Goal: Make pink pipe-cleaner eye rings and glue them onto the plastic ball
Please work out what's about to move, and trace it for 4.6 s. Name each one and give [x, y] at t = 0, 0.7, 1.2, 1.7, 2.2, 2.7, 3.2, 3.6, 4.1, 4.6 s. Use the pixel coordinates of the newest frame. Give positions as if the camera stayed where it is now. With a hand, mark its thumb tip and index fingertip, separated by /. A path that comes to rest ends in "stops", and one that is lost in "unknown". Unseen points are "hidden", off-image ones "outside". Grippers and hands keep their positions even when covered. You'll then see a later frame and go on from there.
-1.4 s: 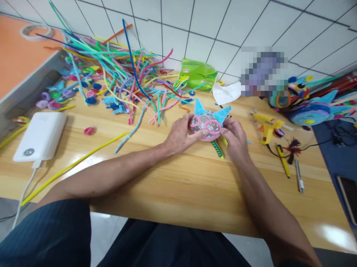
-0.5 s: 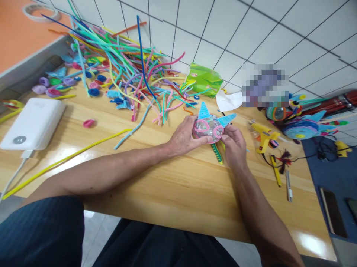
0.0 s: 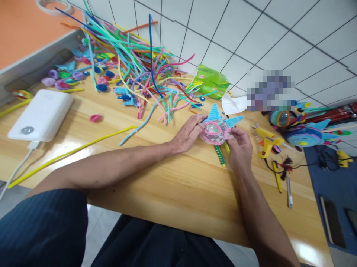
left hand: [205, 126]/[209, 120] [204, 121]/[208, 119] [216, 139]/[206, 120] [216, 140]/[207, 120] [218, 142]/[208, 120] [215, 135]/[204, 121] [216, 137]/[205, 121] [216, 137]/[205, 123] [216, 135]/[204, 123] [217, 141]/[208, 121]
right hand: [226, 135]/[230, 130] [226, 136]/[228, 133] [220, 138]/[225, 133] [220, 138]/[224, 133] [218, 139]/[223, 134] [218, 141]/[224, 137] [216, 141]/[219, 134] [216, 141]/[216, 131] [215, 142]/[214, 130] [216, 142]/[218, 131]

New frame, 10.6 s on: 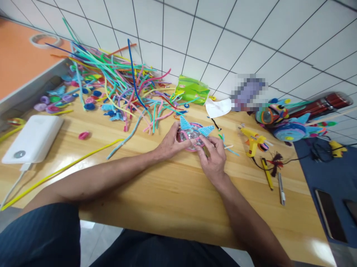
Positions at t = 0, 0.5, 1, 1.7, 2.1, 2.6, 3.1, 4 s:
left hand: [196, 142]/[187, 129] [199, 149]/[189, 126] [199, 150]/[189, 128] [195, 151]/[186, 127] [198, 149]/[188, 128] [197, 151]/[187, 128] [197, 153]/[187, 127] [196, 148]/[187, 128]
right hand: [197, 146]/[198, 136] [214, 142]/[212, 136] [216, 142]/[215, 139] [226, 137]/[228, 136] [255, 137]/[256, 134] [239, 152]/[244, 148] [203, 154]/[206, 143] [226, 144]/[223, 143]

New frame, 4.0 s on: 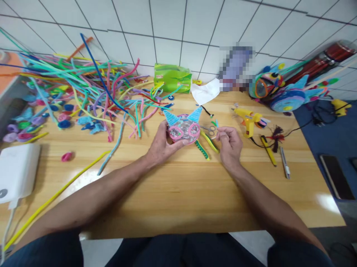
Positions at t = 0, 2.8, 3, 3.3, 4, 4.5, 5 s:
plastic ball with pink eye rings and blue ears: [184, 130] [184, 131] [180, 128] [174, 122] [170, 119] [183, 130] [188, 130]
pliers with green and yellow handles: [204, 145] [204, 145] [204, 145] [197, 136] [183, 132] [197, 138] hidden
left hand: [188, 142]/[175, 122] [193, 145]/[185, 118] [189, 139]/[178, 117] [184, 132]/[168, 115] [178, 127]/[161, 120] [187, 142]/[174, 120] [197, 141]/[186, 120]

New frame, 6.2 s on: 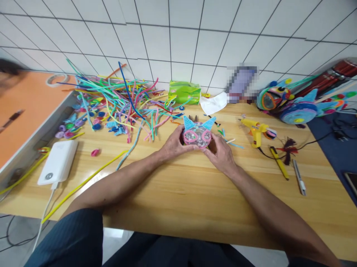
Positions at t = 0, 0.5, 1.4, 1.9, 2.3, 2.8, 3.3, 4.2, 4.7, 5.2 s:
left hand: [199, 148]/[192, 127] [200, 149]/[194, 125] [197, 145]/[194, 125] [194, 137]/[196, 128] [198, 151]/[194, 121] [198, 151]/[194, 123] [191, 135]/[195, 124] [184, 129]/[192, 129] [184, 130]/[194, 127] unknown
right hand: [201, 148]/[206, 133] [201, 146]/[206, 130] [202, 150]/[209, 130] [202, 148]/[208, 131] [203, 146]/[207, 131] [202, 146]/[205, 132] [203, 145]/[210, 128] [223, 154]/[218, 152] [224, 151]/[220, 148] [220, 149]/[219, 147]

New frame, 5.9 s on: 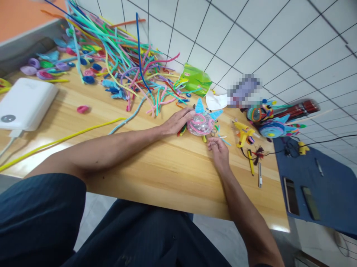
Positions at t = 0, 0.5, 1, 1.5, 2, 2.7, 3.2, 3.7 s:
left hand: [196, 112]/[198, 116] [197, 114]/[198, 115] [202, 130]/[198, 115] [202, 134]/[199, 115] [202, 134]/[200, 112] [200, 126]/[199, 111] [198, 122]/[199, 111] [198, 122]/[199, 112]
right hand: [211, 142]/[208, 141] [212, 142]/[208, 140] [211, 144]/[206, 142] [204, 146]/[207, 132] [211, 143]/[210, 136] [225, 138]/[220, 138] [207, 147]/[210, 156] [219, 141]/[216, 137]

